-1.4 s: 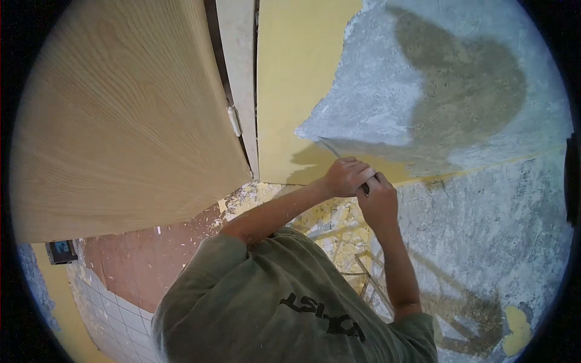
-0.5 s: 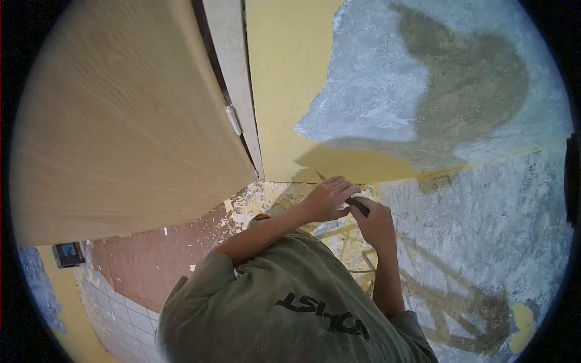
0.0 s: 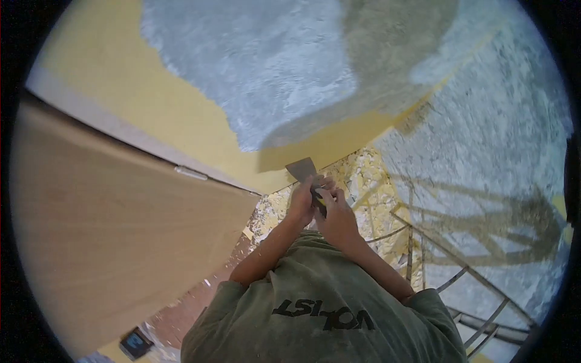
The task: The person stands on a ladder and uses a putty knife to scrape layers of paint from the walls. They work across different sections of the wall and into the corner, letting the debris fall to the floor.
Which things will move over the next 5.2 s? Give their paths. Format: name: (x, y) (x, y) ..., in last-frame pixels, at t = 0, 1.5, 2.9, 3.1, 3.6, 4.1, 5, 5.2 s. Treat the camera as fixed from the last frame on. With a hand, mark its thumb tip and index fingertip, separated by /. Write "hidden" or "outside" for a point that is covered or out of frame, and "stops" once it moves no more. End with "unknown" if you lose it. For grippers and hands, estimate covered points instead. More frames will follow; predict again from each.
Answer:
putty knife with dark handle: (310, 183) (310, 157) (315, 156) (315, 151) (318, 149) (334, 147) (371, 123) (377, 120)
left hand: (311, 176)/(325, 178) (309, 152)/(312, 165) (309, 153)/(313, 167) (309, 146)/(312, 161) (315, 143)/(318, 156) (332, 145)/(336, 154) (364, 122)/(368, 133) (369, 121)/(372, 132)
right hand: (318, 207)/(323, 191) (309, 170)/(309, 168) (318, 170)/(317, 168) (313, 165)/(313, 164) (318, 164)/(320, 162) (333, 160)/(328, 161) (374, 134)/(372, 128) (380, 132)/(378, 126)

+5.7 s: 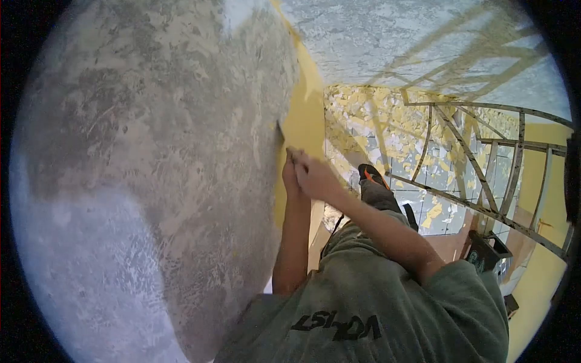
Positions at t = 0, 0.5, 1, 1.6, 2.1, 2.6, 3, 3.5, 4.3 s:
putty knife with dark handle: (287, 148) (294, 164) (296, 141) (293, 150) (301, 143) (297, 140) (300, 127) (299, 132) (306, 110)
left hand: (288, 160)/(301, 153) (294, 160)/(308, 154) (293, 146)/(307, 145) (290, 154)/(304, 147) (297, 145)/(310, 140) (293, 146)/(305, 140) (297, 138)/(310, 134) (299, 132)/(310, 127) (302, 117)/(314, 114)
right hand: (302, 168)/(293, 154) (314, 174)/(303, 163) (307, 154)/(301, 148) (307, 163)/(299, 154) (318, 157)/(309, 147) (315, 150)/(306, 140) (310, 139)/(303, 130) (314, 133)/(306, 125) (324, 117)/(315, 112)

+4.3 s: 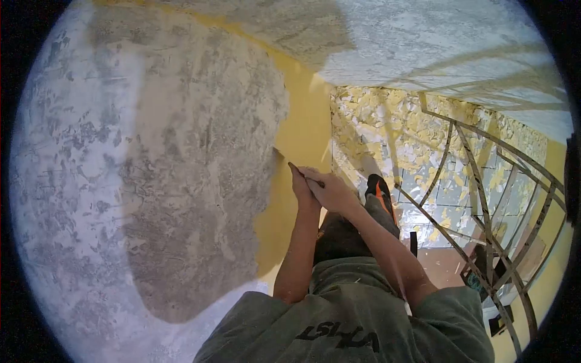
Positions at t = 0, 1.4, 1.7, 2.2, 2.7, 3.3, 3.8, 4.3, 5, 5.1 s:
putty knife with dark handle: (291, 165) (293, 92) (293, 91) (282, 86) (289, 96) (294, 95) (296, 74) (295, 91) (290, 94) (293, 83)
left hand: (288, 168)/(303, 162) (292, 95)/(305, 93) (290, 93)/(302, 90) (284, 86)/(294, 87) (287, 100)/(301, 99) (291, 85)/(306, 79) (290, 81)/(304, 77) (291, 86)/(302, 81) stops
right hand: (308, 183)/(300, 173) (303, 105)/(298, 102) (303, 101)/(297, 96) (300, 95)/(293, 83) (300, 108)/(297, 95) (307, 95)/(299, 94) (306, 81)/(299, 79) (308, 91)/(303, 94) (306, 97)/(299, 97) (305, 92)/(298, 92)

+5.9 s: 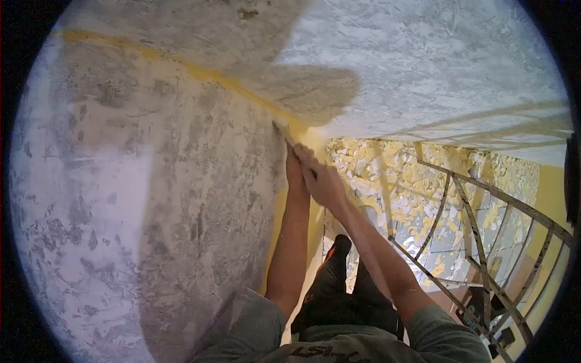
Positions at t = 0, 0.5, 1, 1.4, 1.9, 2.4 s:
putty knife with dark handle: (290, 143) (285, 282) (282, 267) (287, 262) (285, 271) (291, 302)
left hand: (289, 146)/(300, 153) (282, 279)/(299, 282) (277, 268)/(292, 263) (283, 261)/(300, 255) (282, 267)/(299, 265) (286, 299)/(303, 298)
right hand: (305, 170)/(300, 155) (301, 299)/(294, 286) (289, 290)/(285, 274) (299, 283)/(293, 271) (303, 288)/(296, 272) (308, 325)/(299, 303)

